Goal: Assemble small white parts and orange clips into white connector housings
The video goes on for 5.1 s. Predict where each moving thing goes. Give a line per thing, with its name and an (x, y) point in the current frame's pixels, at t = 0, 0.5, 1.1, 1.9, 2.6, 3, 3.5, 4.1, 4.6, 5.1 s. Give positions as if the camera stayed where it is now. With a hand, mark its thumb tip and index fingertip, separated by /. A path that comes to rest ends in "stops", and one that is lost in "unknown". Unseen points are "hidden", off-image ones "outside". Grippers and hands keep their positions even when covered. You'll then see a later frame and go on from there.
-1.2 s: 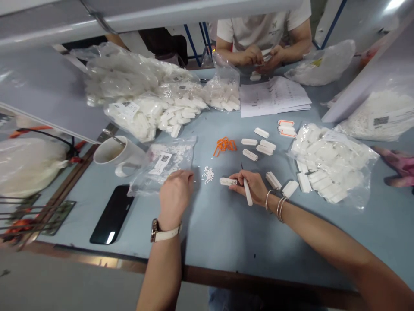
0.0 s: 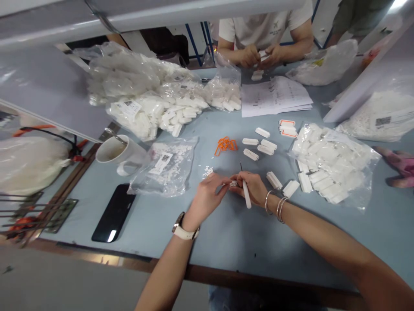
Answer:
white-handled pick tool: (246, 192) (245, 194) (246, 190) (246, 190) (246, 191) (244, 193) (244, 194) (244, 201) (244, 197) (244, 196)
left hand: (228, 183)/(232, 184) (230, 184)/(236, 181) (224, 184)/(232, 184) (202, 175)/(206, 173) (205, 181)/(208, 183) (228, 185)/(232, 185) (229, 186)/(233, 187) (229, 189)/(229, 176) (202, 170)/(209, 165) (198, 168)/(200, 171)
right hand: (231, 186)/(241, 188) (231, 185)/(240, 189) (231, 187)/(243, 187) (231, 188)/(241, 187) (232, 189)/(242, 187) (231, 188)/(241, 189) (233, 188)/(239, 190) (236, 190)/(239, 198) (230, 187)/(227, 186) (230, 189)/(230, 189)

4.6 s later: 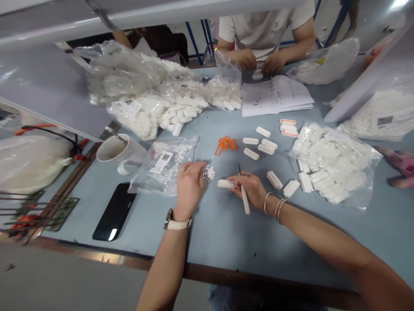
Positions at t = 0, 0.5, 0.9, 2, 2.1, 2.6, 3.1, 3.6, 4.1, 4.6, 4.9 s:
left hand: (202, 170)/(209, 165) (199, 167)/(201, 170) (215, 175)/(216, 176) (228, 186)/(229, 189) (229, 186)/(230, 189) (227, 187)/(229, 190) (228, 187)/(228, 189) (230, 187)/(229, 175) (197, 170)/(199, 171) (203, 174)/(205, 178) (215, 177)/(215, 177)
right hand: (230, 187)/(227, 185) (230, 188)/(230, 188) (231, 187)/(237, 190) (234, 186)/(230, 188) (234, 186)/(230, 189) (235, 186)/(231, 190) (234, 186)/(230, 189) (235, 189)/(237, 196) (231, 188)/(226, 185) (230, 188)/(225, 185) (231, 187)/(234, 189)

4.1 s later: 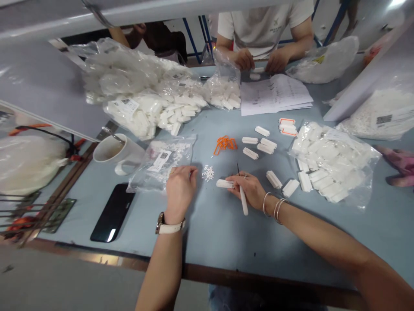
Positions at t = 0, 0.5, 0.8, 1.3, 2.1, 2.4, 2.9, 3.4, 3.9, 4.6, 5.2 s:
white-handled pick tool: (243, 197) (243, 197) (244, 194) (244, 194) (244, 197) (247, 192) (255, 178) (265, 179) (259, 179) (257, 177) (261, 181)
left hand: (196, 170)/(198, 171) (202, 174)/(204, 178) (214, 177)/(215, 177) (229, 184)/(231, 185) (232, 188)/(224, 177) (231, 187)/(227, 180) (227, 183)/(223, 181) (229, 186)/(224, 184) stops
right hand: (230, 187)/(225, 185) (230, 188)/(225, 185) (231, 187)/(233, 189) (232, 186)/(241, 190) (233, 187)/(237, 194) (231, 186)/(242, 188) (244, 171)/(246, 169) (256, 175)/(248, 183) (249, 175)/(247, 186) (242, 171)/(244, 183) (246, 176)/(246, 186)

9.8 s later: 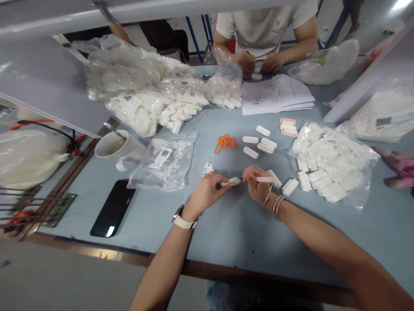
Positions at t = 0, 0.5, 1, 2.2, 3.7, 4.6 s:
white-handled pick tool: (260, 180) (259, 179) (256, 176) (258, 177) (257, 178) (246, 184)
right hand: (247, 174)/(247, 184) (246, 174)/(246, 184) (241, 172)/(243, 182) (241, 173)/(243, 181) (240, 175)/(240, 182) (229, 180)/(237, 186)

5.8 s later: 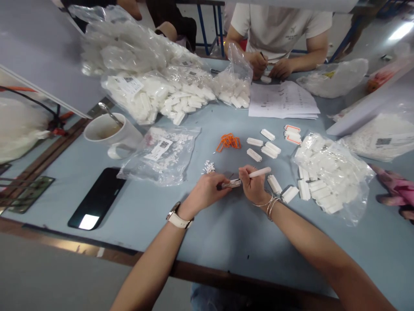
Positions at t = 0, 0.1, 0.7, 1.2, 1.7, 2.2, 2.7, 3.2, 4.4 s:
white-handled pick tool: (256, 174) (254, 174) (256, 181) (253, 177) (250, 180) (252, 176) stops
right hand: (240, 170)/(240, 179) (238, 171)/(239, 179) (239, 176)/(240, 183) (236, 173)/(238, 182) (234, 177)/(236, 182) (235, 174)/(237, 181) (238, 176)/(238, 182) stops

